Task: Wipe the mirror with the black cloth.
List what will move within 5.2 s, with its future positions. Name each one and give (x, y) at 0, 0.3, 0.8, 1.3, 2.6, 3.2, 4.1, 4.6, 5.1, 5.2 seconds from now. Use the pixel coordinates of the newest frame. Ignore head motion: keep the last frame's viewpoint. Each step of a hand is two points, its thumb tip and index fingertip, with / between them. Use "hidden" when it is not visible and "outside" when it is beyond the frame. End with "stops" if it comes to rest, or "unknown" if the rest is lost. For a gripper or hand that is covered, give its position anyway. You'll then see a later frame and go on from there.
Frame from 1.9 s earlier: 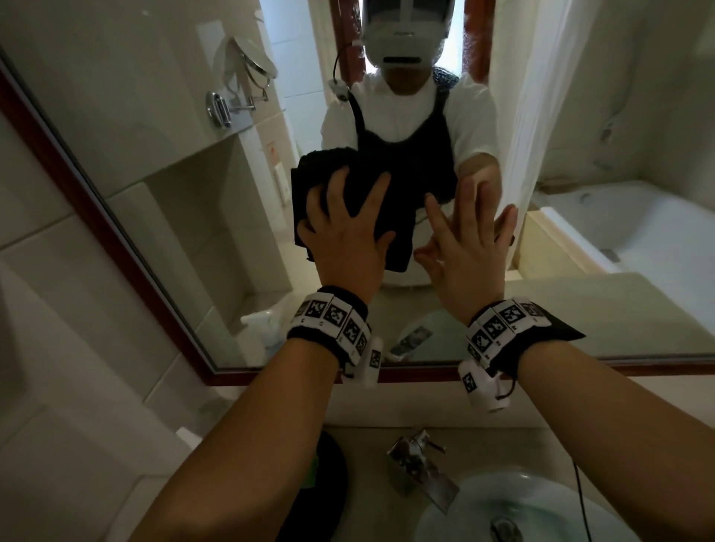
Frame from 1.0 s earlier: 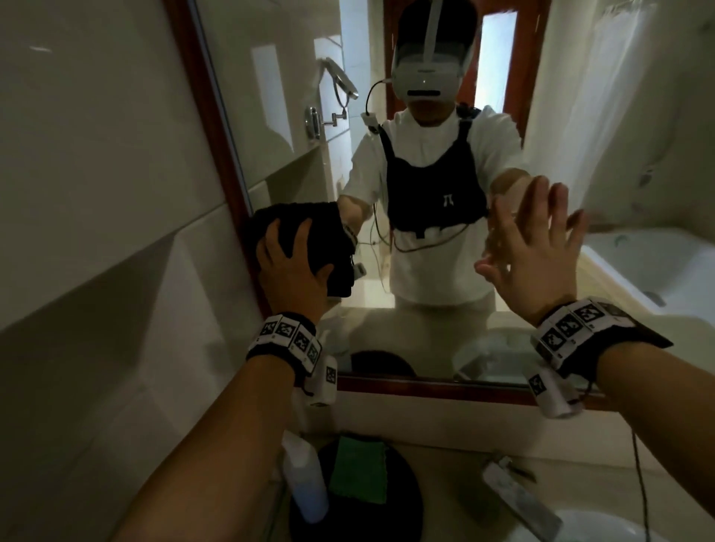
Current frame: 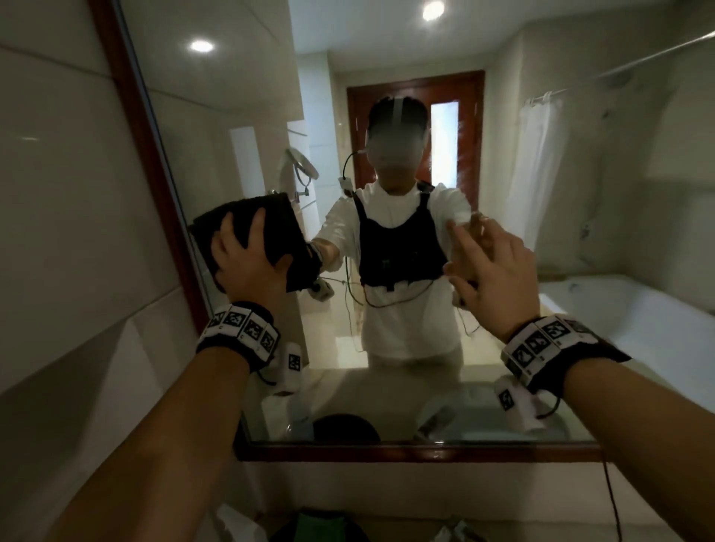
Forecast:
black cloth: (252, 241) (296, 205) (448, 197) (456, 201) (496, 146) outside (670, 121) outside (650, 77) (599, 109)
left hand: (289, 259)/(258, 214) (332, 220)/(304, 170) (480, 217)/(473, 158) (434, 208)/(435, 157) (402, 232)/(391, 175) (552, 239)/(561, 179) (588, 235)/(593, 179) (570, 208)/(569, 159) (551, 207)/(548, 158) (556, 195)/(551, 155)
right hand: (452, 275)/(461, 225) (483, 250)/(494, 193) (516, 219)/(504, 179) (452, 226)/(452, 179) (465, 207)/(462, 147) outside (630, 175)/(630, 122) outside (604, 135)/(603, 82) (571, 162)/(558, 115)

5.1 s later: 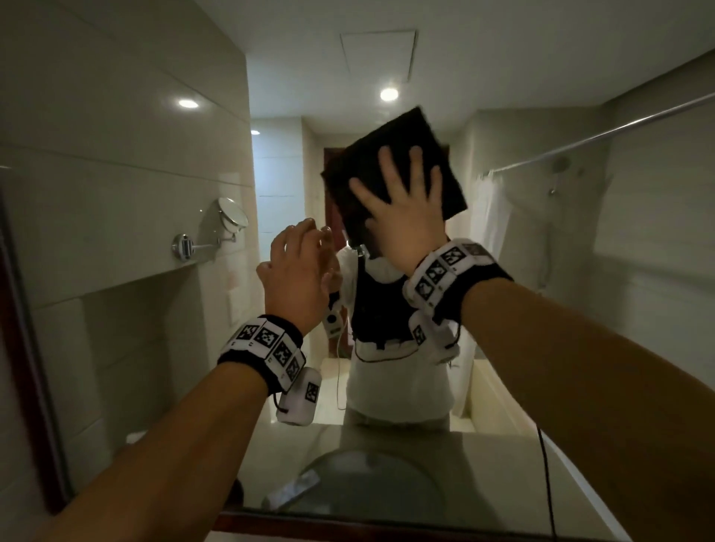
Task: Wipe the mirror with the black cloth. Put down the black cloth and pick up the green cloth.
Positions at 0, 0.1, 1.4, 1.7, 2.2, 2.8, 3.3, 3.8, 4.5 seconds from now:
black cloth: (393, 179) (361, 200) (583, 236) (687, 269) (624, 295) (473, 330) (183, 469) outside outside
left hand: (330, 279)/(321, 237) (328, 269)/(318, 235) (358, 284)/(339, 237) (358, 285)/(338, 237) (361, 305)/(343, 258) (392, 363)/(374, 330) (174, 447)/(190, 425) outside outside
right hand: (367, 222)/(356, 179) (344, 242)/(325, 202) (542, 253)/(562, 209) (637, 279)/(676, 243) (613, 308)/(617, 288) (474, 338)/(467, 329) (185, 462)/(182, 442) outside outside

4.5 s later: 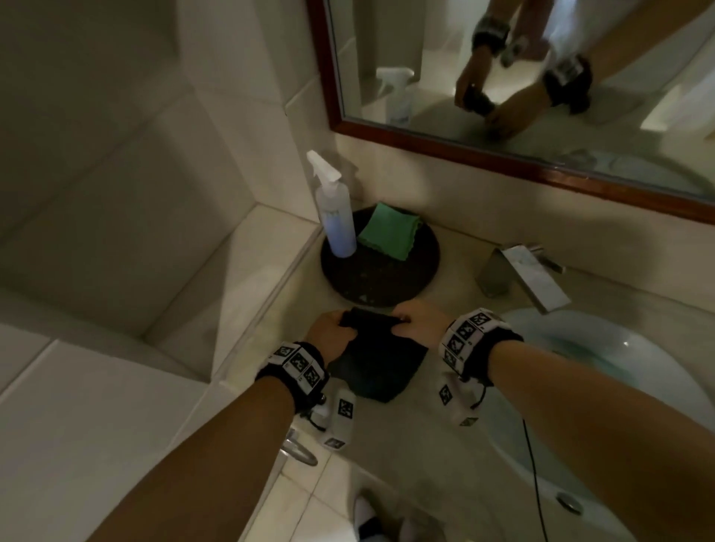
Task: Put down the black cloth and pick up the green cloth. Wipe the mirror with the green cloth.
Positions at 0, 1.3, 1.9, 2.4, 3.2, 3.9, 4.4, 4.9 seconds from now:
green cloth: (390, 231) (387, 225) (388, 229) (426, 220) outside hidden hidden hidden
left hand: (355, 334)/(359, 335) (391, 240)/(395, 243) (390, 246)/(391, 246) (423, 208)/(430, 209) outside unknown
right hand: (392, 328)/(396, 328) (402, 222)/(404, 223) (407, 229)/(404, 229) (439, 216)/(430, 207) outside unknown

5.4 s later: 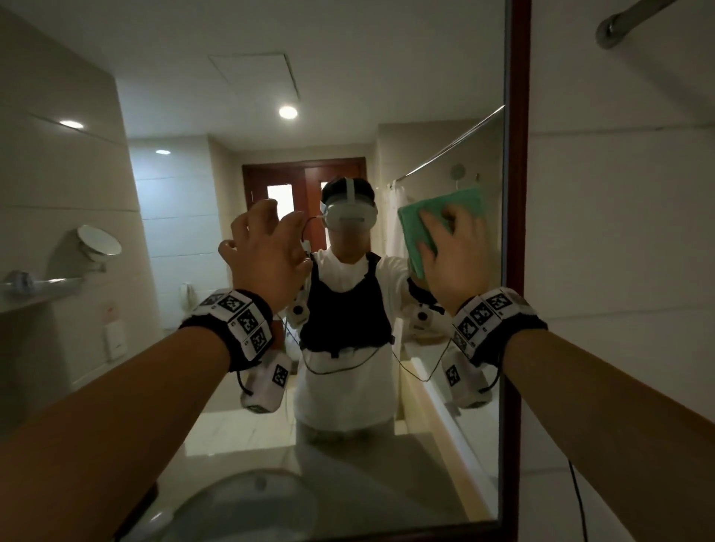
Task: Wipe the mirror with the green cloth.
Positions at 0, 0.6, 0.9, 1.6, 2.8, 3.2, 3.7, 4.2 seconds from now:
green cloth: (441, 231) (462, 203) (351, 199) (407, 177) (401, 225) (420, 276) (472, 239) (377, 276)
left hand: (310, 266)/(301, 221) (282, 255)/(253, 199) (278, 254)/(253, 199) (262, 259)/(247, 202) (258, 258)/(247, 201) (301, 278)/(297, 222) stops
right hand: (424, 244)/(428, 215) (431, 208)/(453, 174) (327, 229)/(326, 191) (377, 194)/(386, 156) (380, 255)/(381, 214) (398, 303)/(399, 265) (442, 250)/(460, 217) (363, 304)/(356, 267)

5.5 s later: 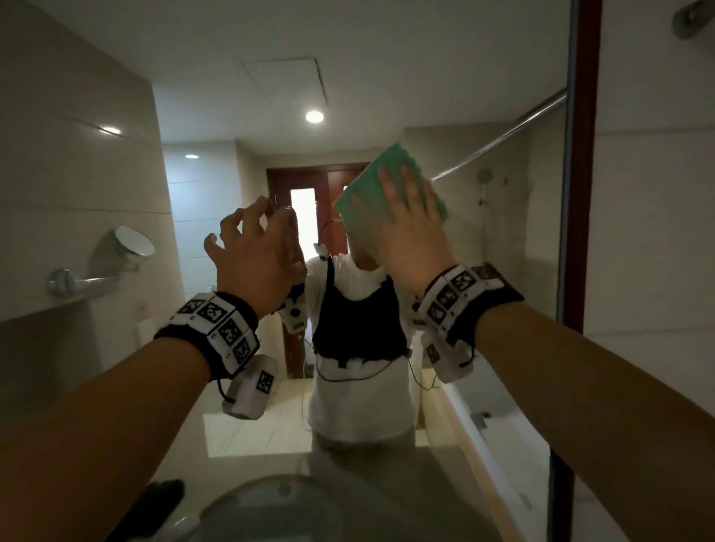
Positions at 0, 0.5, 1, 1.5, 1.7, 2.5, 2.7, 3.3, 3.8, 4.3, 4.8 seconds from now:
green cloth: (391, 198) (366, 169) (313, 294) (309, 206) (368, 177) (528, 186) (463, 178) (385, 245) (526, 291) (524, 308) (339, 313)
left hand: (299, 270)/(285, 216) (280, 262)/(272, 209) (272, 251)/(260, 199) (270, 256)/(257, 196) (280, 261)/(271, 203) (291, 274)/(278, 217) (290, 275)/(279, 218) (287, 273)/(278, 217) (297, 313)/(303, 263) (299, 313)/(302, 262) (284, 318)/(289, 266)
right hand: (365, 234)/(359, 193) (341, 201)/(337, 156) (306, 329)/(283, 300) (289, 243)/(277, 203) (343, 207)/(343, 161) (492, 193)/(519, 155) (429, 193)/(444, 153) (361, 274)/(365, 231) (503, 302)/(513, 271) (512, 309)/(540, 280) (329, 322)/(335, 283)

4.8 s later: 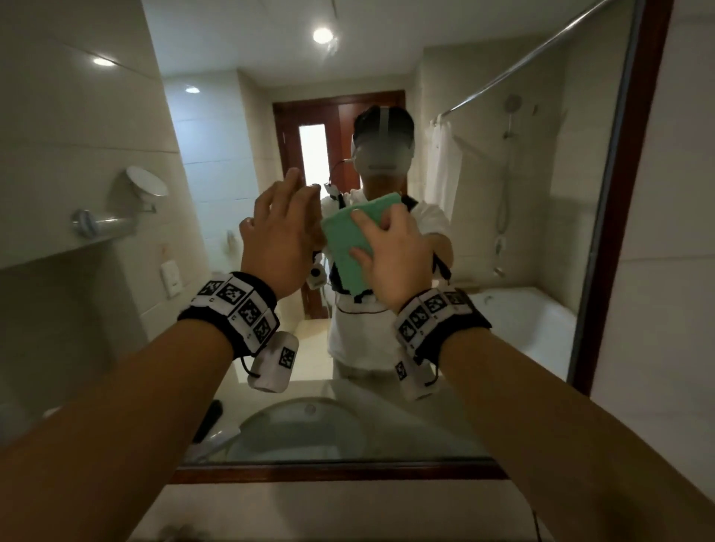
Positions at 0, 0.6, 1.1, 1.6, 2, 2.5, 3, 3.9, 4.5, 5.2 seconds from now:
green cloth: (363, 240) (475, 245) (557, 256) (454, 284) (340, 305) (503, 292) (339, 327) (545, 333) (356, 362) (485, 368)
left hand: (308, 246)/(311, 192) (320, 262)/(303, 209) (309, 272)/(298, 221) (306, 296)/(302, 244) (303, 291)/(300, 247) (303, 295)/(300, 247) (304, 292)/(300, 249) (332, 336)/(301, 296) (312, 347)/(300, 301) (323, 349)/(296, 306)
right hand: (353, 250)/(359, 210) (460, 248)/(478, 212) (542, 261)/(568, 238) (435, 287)/(448, 269) (332, 315)/(338, 299) (488, 298)/(509, 281) (341, 347)/(337, 331) (534, 338)/(552, 321) (351, 377)/(351, 359) (471, 374)/(490, 361)

